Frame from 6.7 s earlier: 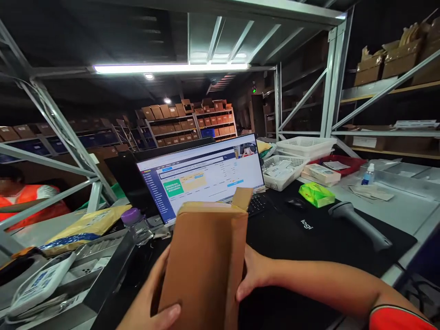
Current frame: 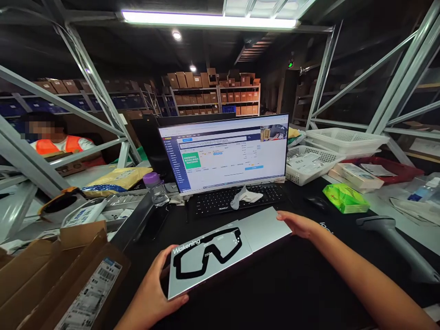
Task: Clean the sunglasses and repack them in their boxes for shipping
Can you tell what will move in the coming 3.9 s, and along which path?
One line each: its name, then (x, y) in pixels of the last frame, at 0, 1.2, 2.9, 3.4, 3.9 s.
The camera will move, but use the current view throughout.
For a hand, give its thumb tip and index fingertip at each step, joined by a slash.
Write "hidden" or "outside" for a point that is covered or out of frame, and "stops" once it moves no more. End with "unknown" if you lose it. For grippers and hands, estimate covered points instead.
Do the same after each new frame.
silver box sleeve with sunglasses print: (208, 257) (181, 265) (163, 239) stops
silver inner box tray: (265, 231) (269, 217) hidden hidden (216, 302)
left hand: (185, 290)/(174, 247) (159, 309)/(127, 278) unknown
right hand: (277, 217)/(271, 218) (287, 228)/(283, 192) unknown

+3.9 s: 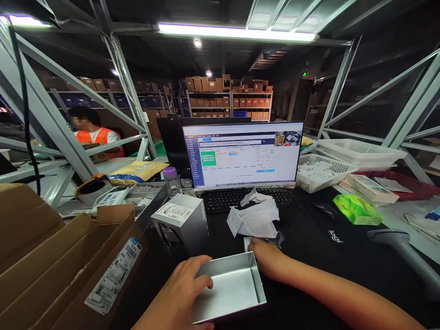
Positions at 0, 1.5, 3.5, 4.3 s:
silver inner box tray: (228, 287) (228, 275) (267, 260) (256, 233)
black zip sunglasses case: hidden hidden (263, 219) (280, 190)
small white barcode label: hidden (204, 306) (249, 272) hidden
white paper card: (235, 221) (221, 233) hidden hidden
left hand: (204, 329)/(211, 298) (210, 310)/(206, 291) (241, 285)/(240, 274) (247, 242)/(242, 236)

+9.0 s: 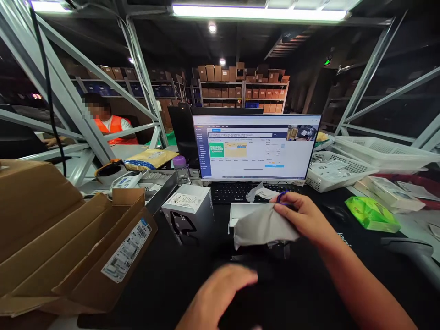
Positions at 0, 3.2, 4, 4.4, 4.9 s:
grey drawstring pouch: (265, 226) (253, 261) (258, 270) (257, 240) (254, 254)
black sunglasses: hidden (247, 264) (270, 230) (282, 211) (306, 182)
right hand: (273, 205)/(272, 207) (258, 265)/(267, 263) (264, 257)/(256, 256) (275, 213)/(272, 215) (322, 176)/(315, 179)

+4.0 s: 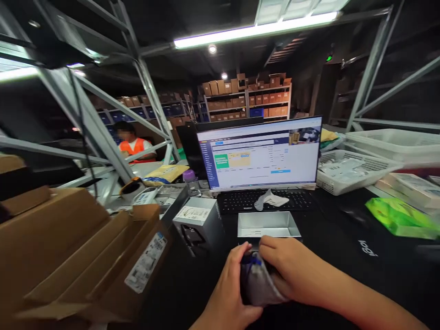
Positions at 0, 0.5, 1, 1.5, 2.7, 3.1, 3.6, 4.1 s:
silver box sleeve with sunglasses print: (199, 227) (199, 227) (199, 227) (199, 227) (180, 228) (168, 225) stops
grey drawstring pouch: (261, 282) (261, 251) (258, 266) (280, 287) (280, 287) (280, 287) (280, 287) hidden
black sunglasses: (273, 240) (284, 220) (307, 188) (268, 208) (256, 216) (256, 214) (249, 208) (249, 225)
left hand: (249, 303)/(245, 247) (241, 279)/(241, 256) (245, 288)/(244, 285) (221, 255)/(218, 233) (170, 234)/(181, 200) (228, 245)/(214, 199) (238, 208)/(237, 200) (219, 201)/(229, 214)
right hand: (270, 269)/(262, 268) (276, 222)/(275, 225) (321, 182)/(317, 185) (285, 197)/(280, 200) (272, 207)/(267, 209) (271, 205)/(268, 208) (274, 201)/(272, 205) (271, 204)/(270, 212)

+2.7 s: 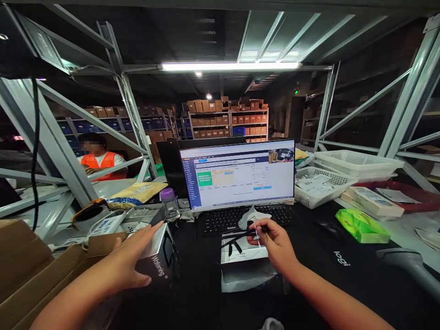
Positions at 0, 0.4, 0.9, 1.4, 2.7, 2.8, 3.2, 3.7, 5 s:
silver box sleeve with sunglasses print: (155, 259) (141, 258) stops
black sunglasses: (242, 237) (241, 235) (234, 229) (234, 249) (220, 241) (220, 242) (213, 237) (212, 232) (228, 226)
white cleaning wipe: (252, 216) (252, 216) (252, 216) (252, 216) (252, 216) (252, 216) (253, 217) (265, 216) (230, 244)
left hand: (141, 270)/(158, 225) (212, 275)/(197, 222) (223, 231)/(221, 222) (203, 224)/(213, 238) (209, 237)/(215, 227) (208, 236)/(213, 226) (203, 235)/(203, 225) (203, 234)/(205, 225) (214, 245)/(223, 223)
right hand: (257, 227)/(252, 230) (256, 225)/(253, 228) (259, 220)/(257, 224) (256, 224)/(255, 232) (246, 220)/(239, 214) (257, 210)/(252, 203) (265, 211)/(266, 210) (269, 196)/(269, 200) (230, 225)/(240, 219)

